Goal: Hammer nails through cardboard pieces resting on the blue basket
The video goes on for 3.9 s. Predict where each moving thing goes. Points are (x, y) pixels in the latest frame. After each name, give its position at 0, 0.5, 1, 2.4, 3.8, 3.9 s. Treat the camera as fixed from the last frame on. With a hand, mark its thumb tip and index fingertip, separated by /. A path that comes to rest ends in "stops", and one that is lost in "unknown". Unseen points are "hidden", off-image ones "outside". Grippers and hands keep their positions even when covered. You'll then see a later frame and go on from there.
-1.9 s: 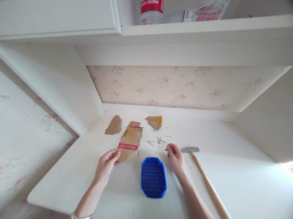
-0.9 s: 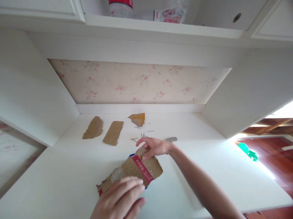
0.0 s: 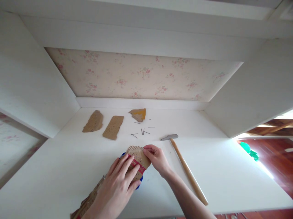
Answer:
long perforated cardboard with red stripes: (120, 181) (118, 179) (116, 176) (117, 177) (121, 176) (121, 177)
small metal nail: (135, 136) (135, 136) hidden (143, 145) stops
left hand: (137, 180)/(139, 165) (136, 173)/(143, 163) (134, 170)/(142, 161) (138, 164)/(140, 156) (135, 156)/(140, 152) (134, 152)/(139, 149)
right hand: (144, 149)/(143, 150) (146, 134)/(144, 139) (134, 136)/(134, 133) (145, 147)/(142, 148) stops

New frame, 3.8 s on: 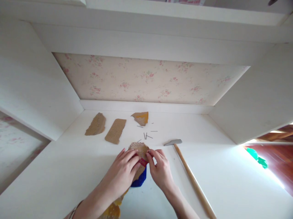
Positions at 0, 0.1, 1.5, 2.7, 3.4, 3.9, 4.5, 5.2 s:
wooden-handled hammer: (190, 173) (190, 173) (190, 173) (189, 170) (176, 178) stops
left hand: (138, 163)/(143, 159) (137, 159)/(142, 155) (137, 156)/(141, 158) (150, 152)/(153, 153) (150, 152)/(153, 155) (150, 152)/(154, 155) (151, 151)/(153, 151) (150, 151)/(153, 153)
right hand: (150, 154)/(146, 155) (150, 154)/(146, 154) (151, 154)/(146, 155) (180, 163)/(183, 159) (172, 174)/(170, 185) (169, 173)/(166, 183) (168, 171)/(168, 183) (166, 174)/(166, 187)

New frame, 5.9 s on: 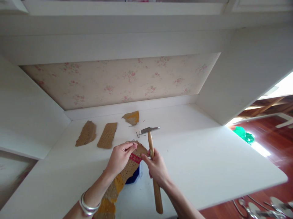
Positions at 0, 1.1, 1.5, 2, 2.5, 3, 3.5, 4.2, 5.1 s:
wooden-handled hammer: (154, 165) (156, 164) (157, 166) (162, 168) (156, 164) (151, 166) (153, 165) (154, 174) (152, 169)
small metal nail: (136, 144) (143, 147) (142, 147) (142, 146) (137, 146) (137, 150) (137, 151) (137, 150) (137, 149)
blue plastic basket: (130, 169) (129, 170) (129, 171) (129, 171) (127, 173) (124, 176) (122, 178) stops
left hand: (136, 145)/(138, 146) (143, 148)/(145, 149) (143, 147)/(145, 147) (142, 147)/(145, 147) (137, 148)/(140, 148) (136, 150)/(139, 151) (136, 152)/(139, 152) (136, 152)/(140, 157) (136, 150)/(138, 152)
right hand: (143, 153)/(149, 155) (147, 152)/(152, 156) (149, 150)/(153, 156) (152, 155)/(156, 162) (146, 151)/(152, 155) (142, 152)/(147, 156) (143, 151)/(149, 156) (146, 170)/(152, 182) (144, 155)/(147, 160)

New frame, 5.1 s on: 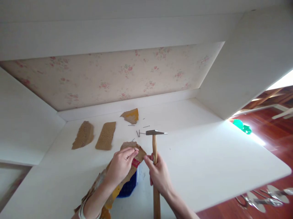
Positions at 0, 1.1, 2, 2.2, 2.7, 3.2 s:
long perforated cardboard with red stripes: (114, 186) (108, 187) (106, 189) (108, 191) (109, 192) (111, 204)
wooden-handled hammer: (156, 170) (151, 169) (146, 166) (146, 167) (150, 171) (150, 178)
small metal nail: (138, 150) (116, 154) (126, 152) (128, 152) (123, 156) (128, 165)
blue plastic basket: (126, 181) (126, 181) (126, 181) (126, 181) (126, 181) (120, 196)
left hand: (137, 152)/(140, 154) (117, 155)/(119, 154) (124, 153)/(127, 154) (128, 153)/(131, 153) (122, 159)/(125, 159) (127, 168)/(130, 168)
right hand: (146, 156)/(149, 161) (140, 154)/(147, 159) (138, 153)/(142, 159) (137, 154)/(142, 160) (140, 157)/(147, 163) (139, 166)/(145, 172)

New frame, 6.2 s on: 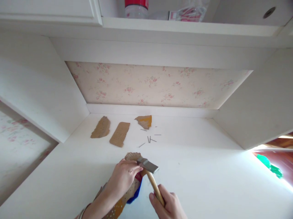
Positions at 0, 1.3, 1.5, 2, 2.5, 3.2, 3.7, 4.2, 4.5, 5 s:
long perforated cardboard with red stripes: (121, 192) (122, 195) (122, 196) (121, 199) (120, 202) stops
wooden-handled hammer: (158, 193) (159, 196) (163, 199) (163, 198) (163, 199) (164, 198) (162, 194) (161, 185) (162, 182) (164, 186)
left hand: (141, 167)/(142, 175) (142, 168)/(142, 175) (142, 169)/(142, 172) (143, 173)/(143, 164) (144, 176)/(142, 158) (143, 175)/(142, 158) (143, 175)/(142, 158) (142, 174)/(137, 148) stops
right hand: (150, 193)/(160, 206) (151, 197)/(161, 211) (153, 198)/(163, 212) (153, 196)/(163, 211) (153, 197)/(164, 212) (153, 197)/(164, 211) (153, 194)/(164, 208) (155, 188)/(165, 200) (158, 185)/(167, 196) (159, 186)/(167, 197)

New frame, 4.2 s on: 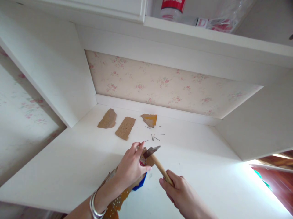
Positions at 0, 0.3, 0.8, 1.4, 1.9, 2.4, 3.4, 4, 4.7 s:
long perforated cardboard with red stripes: (124, 187) (123, 187) (123, 188) (126, 183) (118, 187) (125, 165) (136, 162) (132, 165) (129, 165)
wooden-handled hammer: (167, 178) (168, 175) (170, 179) (169, 173) (165, 173) (173, 179) (184, 181) (173, 176) (180, 187)
left hand: (148, 166)/(145, 142) (148, 166)/(146, 142) (148, 167)/(146, 142) (141, 159)/(144, 150) (106, 194)/(112, 182) (115, 162)/(119, 155) (131, 154)/(130, 148) (131, 149)/(131, 144) (144, 144)/(143, 143)
right hand: (161, 179)/(170, 191) (164, 177)/(173, 188) (165, 178)/(173, 188) (159, 162)/(161, 168) (154, 160)/(158, 163) (162, 163)/(167, 168) (172, 165)/(178, 170) (163, 158)/(169, 166) (173, 170)/(174, 181)

